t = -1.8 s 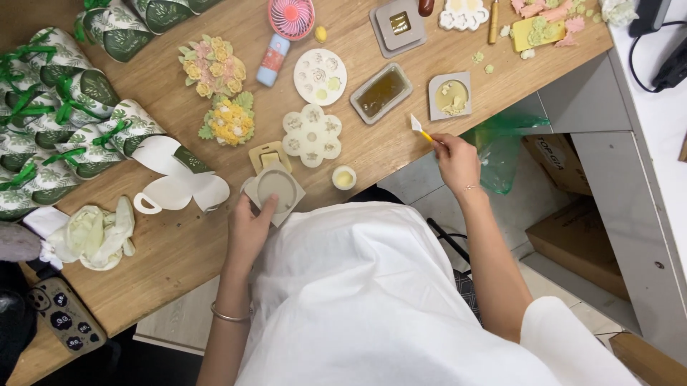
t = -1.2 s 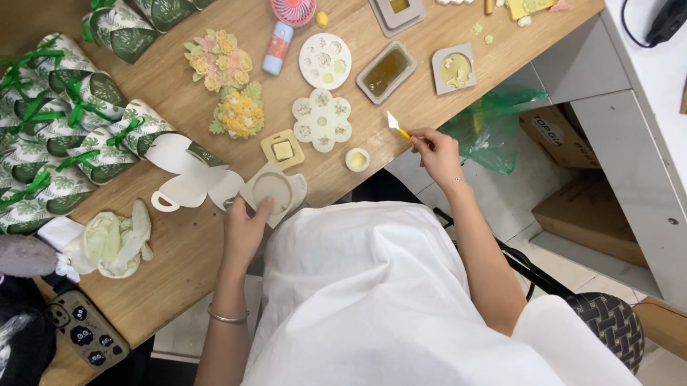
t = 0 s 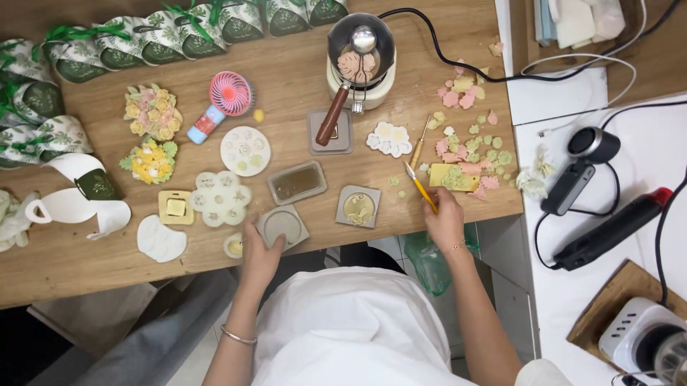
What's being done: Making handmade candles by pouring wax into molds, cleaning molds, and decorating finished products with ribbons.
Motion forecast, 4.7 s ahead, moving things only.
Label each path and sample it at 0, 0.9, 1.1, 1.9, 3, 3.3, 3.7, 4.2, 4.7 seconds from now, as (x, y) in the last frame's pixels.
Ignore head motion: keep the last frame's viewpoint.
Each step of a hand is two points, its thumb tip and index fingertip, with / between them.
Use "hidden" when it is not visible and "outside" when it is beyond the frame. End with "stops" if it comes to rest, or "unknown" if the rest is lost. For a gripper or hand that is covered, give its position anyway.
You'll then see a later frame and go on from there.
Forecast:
gray square silicone mold with round cavity: (282, 228) (272, 243) stops
yellow-handled tool with white tip: (423, 191) (386, 190) stops
metal spoon with wire handle: (362, 62) (362, 62) (362, 62) (377, 42) (363, 73) stops
left hand: (283, 236)/(255, 214) (269, 242)/(255, 227) (254, 247)/(245, 234) (256, 240)/(252, 226) (250, 244)/(253, 234) (247, 237)/(247, 246) (250, 239)/(248, 240) stops
right hand: (425, 199)/(429, 189) (352, 135)/(358, 97) (367, 84)/(368, 77) (366, 38)/(377, 35) (358, 75)/(360, 69) (357, 69)/(363, 66) (355, 69)/(357, 64) (354, 68)/(357, 65) (350, 68)/(354, 69)

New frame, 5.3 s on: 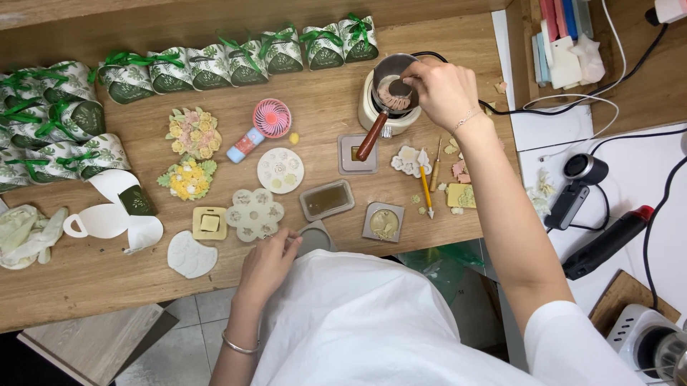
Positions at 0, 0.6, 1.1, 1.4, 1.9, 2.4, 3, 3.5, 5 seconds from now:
yellow-handled tool with white tip: (425, 184) (425, 184) (425, 184) (425, 184) (425, 184) (425, 184) (425, 184) (425, 184) (348, 123)
metal spoon with wire handle: (405, 85) (399, 75) (413, 64) (415, 77) (416, 79) (410, 94) (425, 86) (412, 90) (412, 90)
left hand: (298, 239)/(295, 240) (298, 240)/(294, 239) (300, 239)/(296, 239) (300, 239)/(296, 238) (338, 206)/(328, 192) (391, 165)/(385, 158) (387, 170)/(374, 152) (312, 216)/(315, 207) (289, 220)/(291, 213)
right hand: (407, 80)/(406, 81) (407, 75)/(407, 75) (420, 62)/(419, 63) (432, 66)/(428, 67) (437, 66)/(432, 69) (431, 91)/(426, 87) (436, 90)/(436, 83) (459, 141)/(460, 140) (352, 135)/(353, 126)

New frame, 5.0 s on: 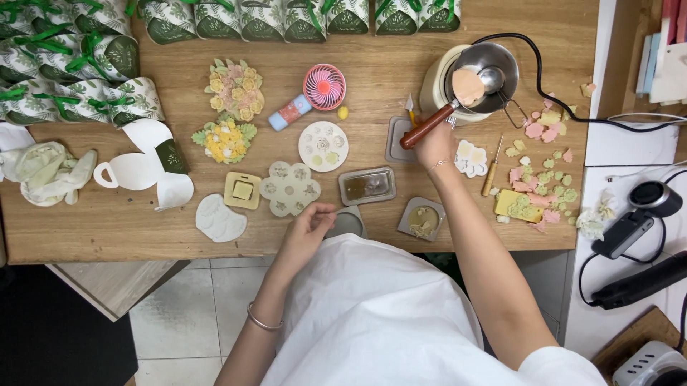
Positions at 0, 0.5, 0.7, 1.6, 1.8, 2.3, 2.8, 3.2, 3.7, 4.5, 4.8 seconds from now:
yellow-handled tool with white tip: (413, 118) (392, 117) (381, 119) (506, 145) (503, 145) (506, 150) (514, 168) (522, 159) (472, 189) (394, 109) (383, 103)
left hand: (331, 217)/(333, 208) (326, 215)/(327, 207) (324, 216)/(325, 208) (384, 179)/(370, 158) (431, 144)/(412, 123) (445, 147)/(430, 154) (446, 145)/(432, 152) (445, 147)/(432, 160) (422, 172)/(418, 164) (310, 225)/(312, 218) (303, 215)/(305, 208)
right hand: (413, 131)/(417, 121) (394, 125)/(398, 118) (382, 126)/(385, 121) (499, 144)/(508, 137) (494, 154)/(504, 146) (499, 155)/(506, 148) (510, 181)/(514, 171) (528, 170)/(521, 168) (473, 207)/(480, 197) (394, 139)/(403, 111) (385, 126)/(392, 105)

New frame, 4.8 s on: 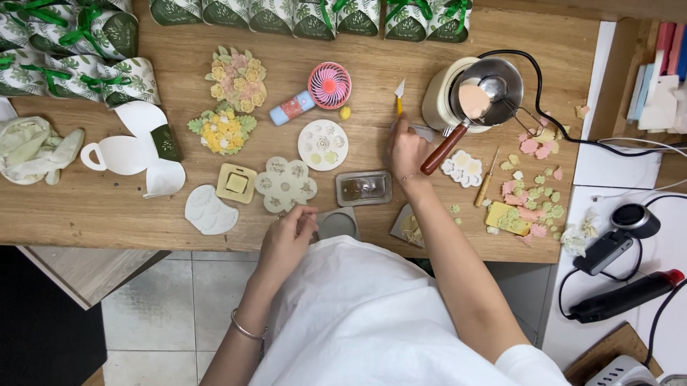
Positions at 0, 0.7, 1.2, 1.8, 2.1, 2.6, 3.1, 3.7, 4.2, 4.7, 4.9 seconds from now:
yellow-handled tool with white tip: (399, 110) (400, 117) (366, 126) (390, 158) (391, 141) (388, 145) (383, 149) (499, 182) (542, 180) (542, 167) (540, 172)
steel melting pot with wooden handle: (487, 91) (487, 91) (487, 91) (487, 91) (487, 91) (487, 91) (487, 91) (499, 113) (498, 104) (497, 103) (504, 110)
left hand: (312, 219)/(314, 212) (312, 219)/(313, 211) (316, 222)/(314, 217) (338, 221)/(331, 213) (357, 134)/(364, 113) (361, 142)/(351, 114) (368, 150)/(359, 117) (483, 172)/(495, 128) (472, 169)/(457, 135) (471, 162)/(455, 159) (476, 169)/(458, 162)
right hand: (398, 133)/(407, 112) (400, 132)/(403, 120) (373, 144)/(372, 128) (395, 172)/(394, 168) (393, 150)/(398, 144) (388, 152)/(392, 147) (387, 159)/(388, 150) (488, 202)/(496, 193) (537, 187)/(546, 188) (538, 178)/(546, 179) (536, 181)/(544, 181)

